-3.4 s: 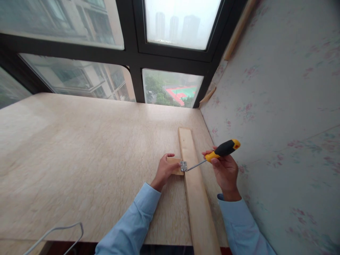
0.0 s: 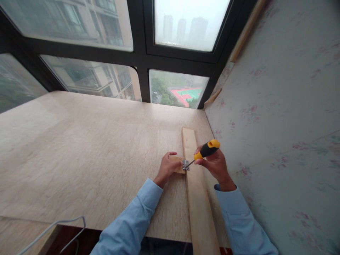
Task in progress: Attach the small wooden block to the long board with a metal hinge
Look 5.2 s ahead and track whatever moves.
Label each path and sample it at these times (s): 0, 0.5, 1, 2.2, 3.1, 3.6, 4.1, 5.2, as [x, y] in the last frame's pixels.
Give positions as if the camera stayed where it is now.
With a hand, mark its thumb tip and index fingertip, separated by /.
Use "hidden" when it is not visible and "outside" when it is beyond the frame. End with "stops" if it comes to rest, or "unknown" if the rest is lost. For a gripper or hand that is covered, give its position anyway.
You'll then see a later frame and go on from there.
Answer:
yellow and black screwdriver: [201, 154] [204, 155] [204, 156] [201, 154] [201, 154] [201, 155] [203, 155] [211, 152]
right hand: [194, 161]/[200, 153] [204, 159]/[201, 138] [197, 160]/[203, 143] [197, 161]/[203, 148] unknown

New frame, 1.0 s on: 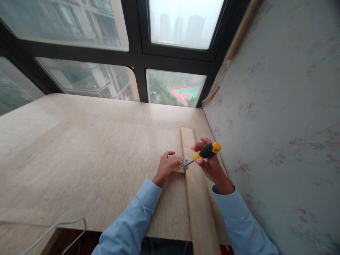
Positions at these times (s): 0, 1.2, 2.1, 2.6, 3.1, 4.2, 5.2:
yellow and black screwdriver: [202, 154] [198, 153] [199, 153] [199, 154] [201, 154] [209, 151] [209, 157]
small wooden block: [176, 164] [176, 164] [176, 164] [176, 164] [176, 164] [176, 164] [185, 161]
left hand: [182, 162]/[175, 153] [183, 162]/[174, 153] [182, 162]/[175, 153] [182, 162]/[175, 153] [182, 162]/[175, 153] [182, 162]/[175, 153] [177, 153]/[180, 155]

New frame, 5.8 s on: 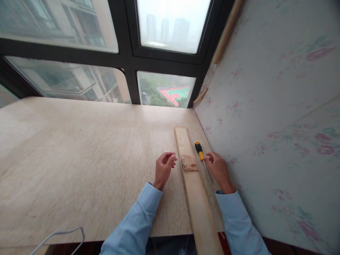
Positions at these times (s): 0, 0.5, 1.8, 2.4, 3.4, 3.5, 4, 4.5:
small wooden block: [189, 162] [189, 162] [179, 165] [175, 160] stops
left hand: [175, 155]/[175, 154] [182, 170]/[180, 164] [180, 168]/[172, 158] [165, 167]/[162, 161] [164, 182]/[163, 173] [160, 186]/[159, 178] [132, 177]/[133, 184] [138, 179]/[129, 190]

